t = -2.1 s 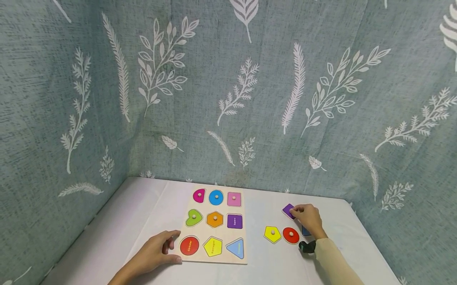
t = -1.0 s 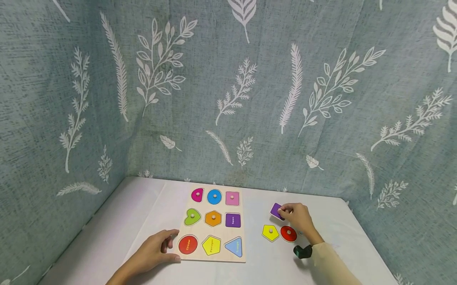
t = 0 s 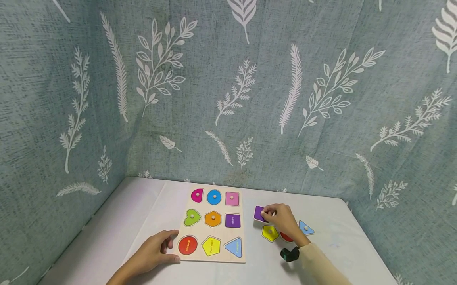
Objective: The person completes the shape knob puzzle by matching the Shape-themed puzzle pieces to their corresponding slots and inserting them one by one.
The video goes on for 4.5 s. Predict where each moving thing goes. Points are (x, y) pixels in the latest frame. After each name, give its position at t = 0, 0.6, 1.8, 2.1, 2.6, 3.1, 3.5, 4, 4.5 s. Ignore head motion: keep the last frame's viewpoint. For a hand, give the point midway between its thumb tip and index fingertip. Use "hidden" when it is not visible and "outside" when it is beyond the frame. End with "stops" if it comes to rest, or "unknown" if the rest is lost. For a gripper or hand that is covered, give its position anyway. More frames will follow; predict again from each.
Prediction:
purple square puzzle piece: (262, 214) (248, 215) (232, 219) stops
right hand: (256, 214) (243, 215) (226, 218) (225, 218) (226, 219) (226, 220) (230, 220) (250, 222) (270, 225)

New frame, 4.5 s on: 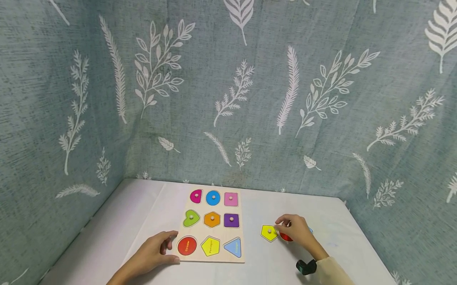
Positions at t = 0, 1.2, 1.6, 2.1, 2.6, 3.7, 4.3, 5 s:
red circle puzzle piece: (286, 236) (286, 233) (286, 233) (287, 231) (283, 229) (261, 228) (246, 229) (226, 232)
right hand: (269, 225) (280, 231) (281, 232) (282, 231) (277, 228) (255, 227) (241, 228) (221, 231)

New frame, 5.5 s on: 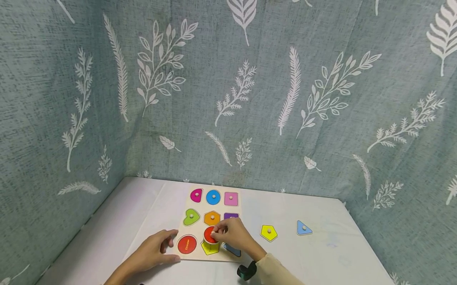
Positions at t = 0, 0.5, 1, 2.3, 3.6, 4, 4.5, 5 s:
red circle puzzle piece: (212, 235) (198, 239) (188, 243) stops
right hand: (207, 235) (194, 239) (185, 243) (192, 238) (258, 226) (265, 227) (264, 230) (262, 230)

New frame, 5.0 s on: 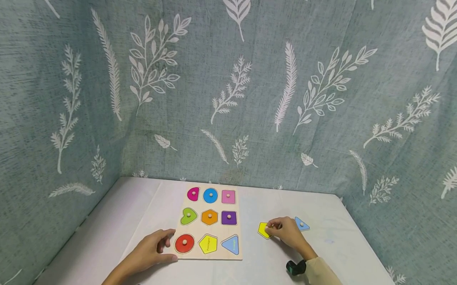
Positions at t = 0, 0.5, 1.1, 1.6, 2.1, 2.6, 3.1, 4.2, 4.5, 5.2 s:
yellow pentagon puzzle piece: (266, 230) (266, 228) (261, 228) (255, 228) (250, 229) (244, 231) (236, 231) (212, 237) (206, 240) (208, 242)
right hand: (260, 227) (261, 227) (256, 227) (251, 227) (245, 227) (239, 228) (230, 229) (207, 236) (201, 239) (204, 243)

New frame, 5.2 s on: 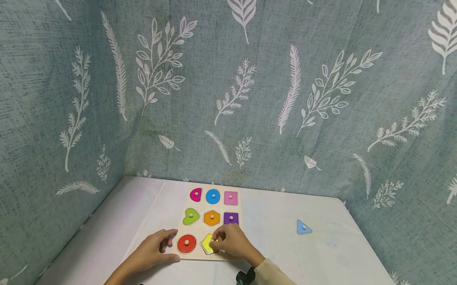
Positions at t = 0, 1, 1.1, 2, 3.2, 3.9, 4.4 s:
right hand: (206, 243) (206, 244) (206, 244) (219, 236) (277, 221) (293, 226) (297, 226)

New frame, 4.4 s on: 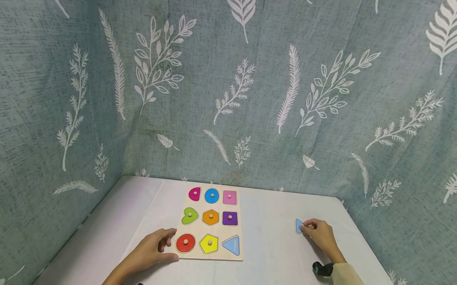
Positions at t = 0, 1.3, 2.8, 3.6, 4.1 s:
light blue triangle puzzle piece: (301, 226) (294, 225) (265, 228) (247, 236) (236, 242)
right hand: (295, 225) (288, 223) (260, 226) (242, 233) (232, 239)

